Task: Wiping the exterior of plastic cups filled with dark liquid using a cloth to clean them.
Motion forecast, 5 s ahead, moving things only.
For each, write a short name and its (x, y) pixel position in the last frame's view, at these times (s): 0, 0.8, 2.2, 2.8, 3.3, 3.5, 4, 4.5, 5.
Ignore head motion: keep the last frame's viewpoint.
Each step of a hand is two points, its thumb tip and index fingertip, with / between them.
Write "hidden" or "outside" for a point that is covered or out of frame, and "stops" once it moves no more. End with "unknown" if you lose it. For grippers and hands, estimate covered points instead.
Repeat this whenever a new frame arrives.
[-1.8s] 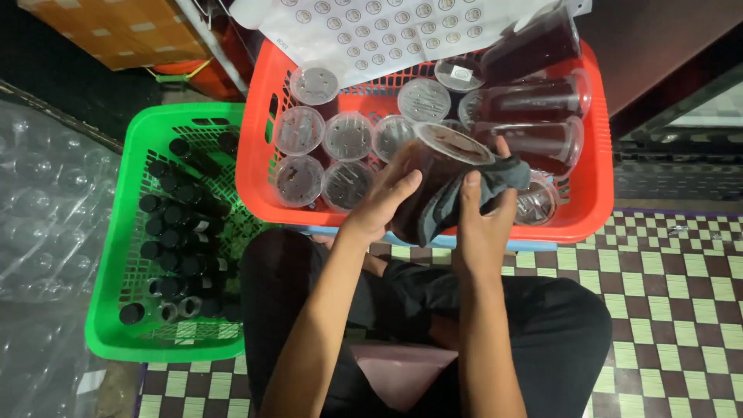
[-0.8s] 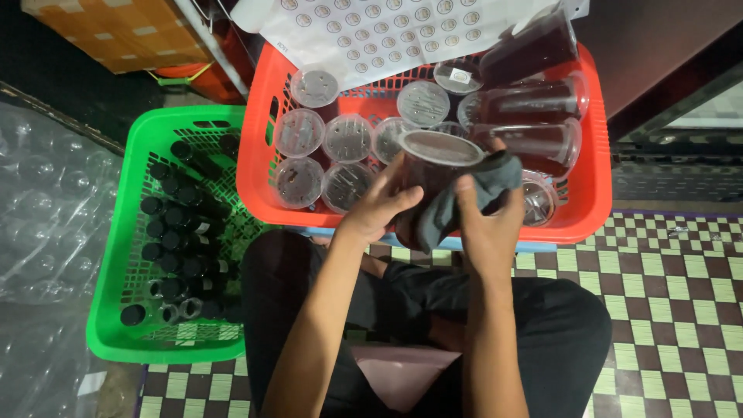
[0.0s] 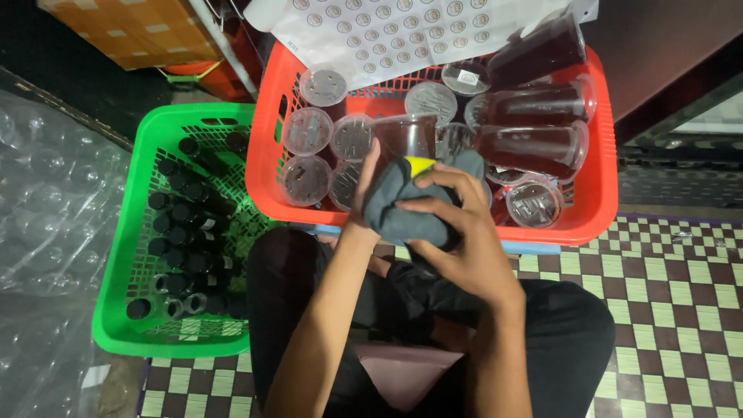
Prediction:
sealed plastic cup of dark drink: (405, 145) (427, 183) (441, 156) (444, 157) (464, 159) (464, 163) (433, 145) (424, 145) (402, 139)
gray and yellow cloth: (416, 202) (469, 191) (477, 174) (471, 187) (484, 187) (494, 188) (451, 177) (435, 182) (431, 181)
left hand: (380, 134)/(429, 153) (421, 169)/(417, 125) (448, 179)/(414, 123) (450, 188)/(423, 126) (436, 181)/(440, 130) (462, 192)/(426, 112) (422, 167)/(404, 129) (424, 148)/(396, 115) (420, 158)/(372, 132)
right hand: (407, 240)/(401, 206) (469, 176)/(490, 160) (456, 181)/(470, 155) (463, 187)/(483, 155) (456, 187)/(468, 154) (465, 187)/(481, 155) (453, 181)/(482, 142) (440, 190)/(457, 147) (436, 182)/(458, 175)

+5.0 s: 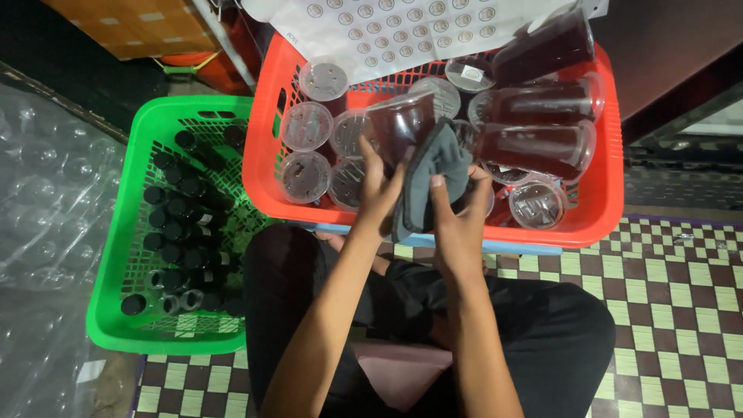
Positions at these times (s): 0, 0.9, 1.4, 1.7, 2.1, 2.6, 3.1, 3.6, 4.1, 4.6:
sealed plastic cup of dark drink: (402, 134) (383, 125) (395, 123) (395, 122) (386, 141) (439, 149) (440, 156) (448, 145) (449, 158) (457, 156)
gray and yellow cloth: (432, 176) (426, 183) (427, 183) (420, 203) (477, 171) (492, 148) (498, 144) (502, 138) (496, 132) (518, 134)
left hand: (420, 153)/(371, 125) (392, 126)/(352, 144) (402, 141)/(359, 148) (416, 141)/(361, 131) (421, 147)/(387, 124) (452, 199)/(419, 128) (461, 203)/(424, 121) (450, 183)/(417, 121) (449, 188)/(429, 134) (453, 195)/(438, 178)
right hand: (437, 178)/(459, 171) (425, 171)/(427, 176) (414, 155)/(448, 149) (430, 177)/(422, 191) (488, 166)/(505, 162) (461, 174)/(486, 150) (482, 168)/(485, 156) (480, 164)/(513, 135) (476, 159)/(482, 135) (488, 150)/(512, 142)

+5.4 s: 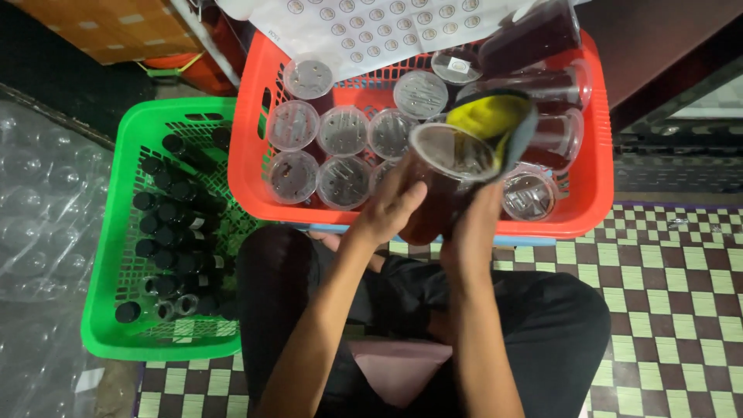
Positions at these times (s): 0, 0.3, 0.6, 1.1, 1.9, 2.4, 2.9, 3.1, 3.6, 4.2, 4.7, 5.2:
sealed plastic cup of dark drink: (442, 176) (420, 148) (441, 157) (466, 177) (448, 177) (463, 171) (454, 174) (454, 176) (450, 174) (455, 175) (439, 185) (464, 204)
gray and yellow cloth: (497, 130) (482, 139) (507, 134) (541, 149) (485, 158) (545, 178) (494, 184) (495, 184) (490, 180) (517, 184) (467, 184) (510, 188)
left hand: (425, 180)/(438, 139) (439, 182)/(397, 118) (433, 199)/(431, 154) (466, 202)/(450, 143) (439, 198)/(439, 156) (452, 196)/(451, 142) (438, 195)/(446, 143) (440, 194)/(446, 145) (445, 191)/(449, 141) (450, 196)/(447, 144) (439, 186)/(446, 144) (452, 209)/(469, 167)
right hand: (479, 170)/(495, 147) (453, 171)/(482, 133) (487, 168)/(495, 141) (547, 173)/(554, 156) (470, 176)/(492, 140) (557, 174)/(542, 185) (483, 190)/(497, 183) (488, 189)/(493, 187) (478, 184)/(497, 179) (520, 186)/(513, 193) (501, 194)/(487, 157) (513, 187)/(525, 166)

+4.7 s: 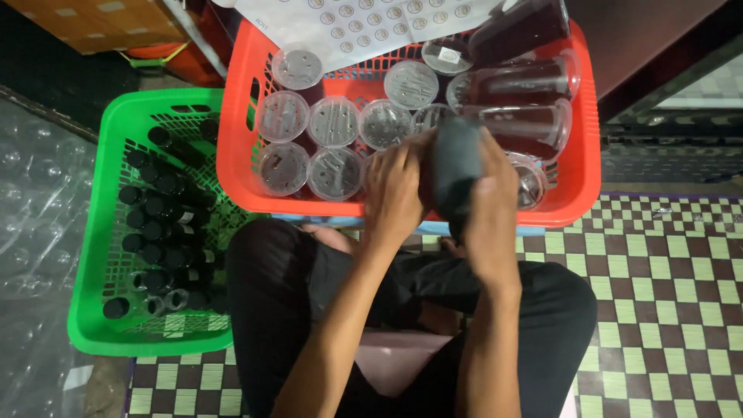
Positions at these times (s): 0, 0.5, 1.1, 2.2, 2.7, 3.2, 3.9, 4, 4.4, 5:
sealed plastic cup of dark drink: (427, 172) (453, 190) (457, 180) (451, 176) (445, 170) (448, 158) (438, 173) (440, 170) (459, 177) (435, 172)
gray and yellow cloth: (455, 168) (496, 173) (536, 231) (504, 195) (473, 143) (489, 232) (464, 165) (472, 185) (551, 183) (472, 176)
left hand: (428, 173)/(433, 130) (441, 195)/(457, 152) (424, 186)/(443, 147) (450, 184)/(436, 141) (434, 202)/(436, 140) (436, 163)/(431, 138) (437, 181)/(435, 143) (437, 185)/(433, 137) (444, 198)/(446, 144) (440, 191)/(435, 140)
right hand: (488, 176)/(474, 141) (500, 171)/(511, 151) (578, 208)/(560, 218) (530, 195)/(522, 158) (469, 178)/(479, 126) (509, 212)/(494, 213) (443, 189)/(468, 147) (458, 197)/(467, 174) (609, 176)/(580, 163) (458, 197)/(456, 160)

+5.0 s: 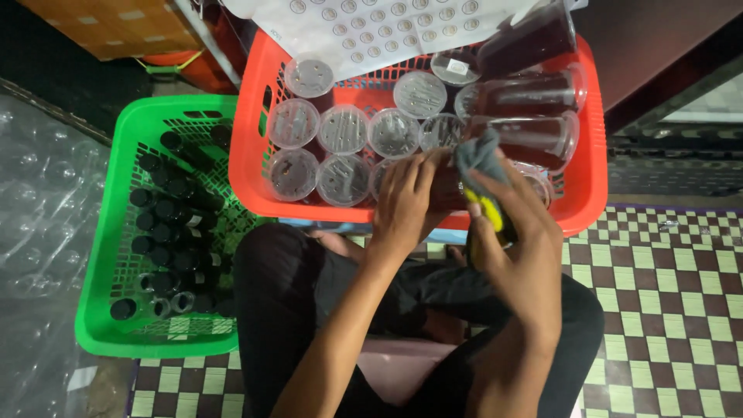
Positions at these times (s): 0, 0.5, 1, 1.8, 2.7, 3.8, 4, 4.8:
sealed plastic cup of dark drink: (445, 181) (467, 184) (455, 186) (446, 185) (429, 178) (445, 157) (438, 150) (401, 132)
gray and yellow cloth: (483, 186) (551, 185) (493, 192) (479, 180) (462, 184) (480, 188) (528, 188) (416, 191)
left hand: (448, 199)/(445, 150) (460, 191)/(456, 152) (451, 196)/(447, 158) (453, 198)/(451, 153) (436, 188)/(440, 158) (445, 170)/(431, 137) (451, 180)/(410, 132) (405, 136)/(403, 121)
right hand: (469, 206)/(467, 169) (590, 186)/(602, 170) (507, 206)/(500, 158) (483, 193)/(505, 137) (448, 191)/(478, 144) (471, 184)/(479, 177) (509, 174)/(543, 163) (417, 219)/(446, 139)

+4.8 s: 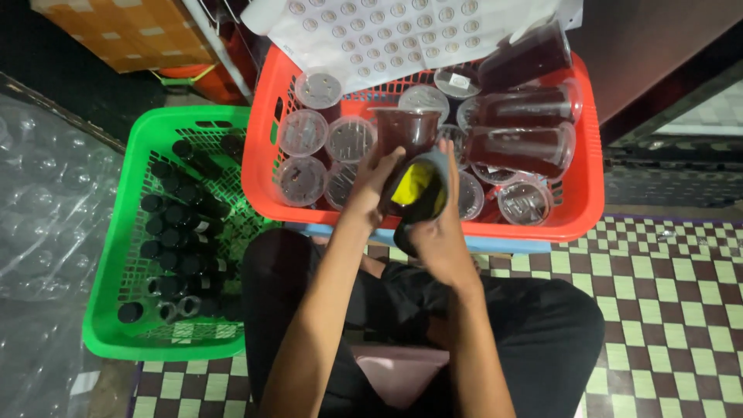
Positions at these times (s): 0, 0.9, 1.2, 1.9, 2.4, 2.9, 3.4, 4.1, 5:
sealed plastic cup of dark drink: (404, 142) (401, 161) (405, 154) (409, 169) (398, 139) (415, 169) (403, 134) (416, 158) (452, 173)
gray and yellow cloth: (418, 195) (483, 188) (434, 188) (482, 183) (405, 174) (453, 174) (411, 177) (483, 175) (479, 190)
left hand: (407, 144)/(406, 131) (391, 135)/(426, 135) (388, 147)/(404, 143) (405, 147)/(424, 138) (387, 142)/(401, 142) (396, 157)/(401, 153) (387, 145)/(405, 139) (426, 164)/(392, 118) (456, 203)/(440, 137)
right hand: (419, 220)/(447, 147) (522, 174)/(503, 165) (435, 199)/(440, 187) (490, 189)/(515, 165) (395, 219)/(409, 156) (440, 177)/(471, 151) (405, 198)/(423, 153) (489, 173)/(509, 152) (489, 172)/(483, 170)

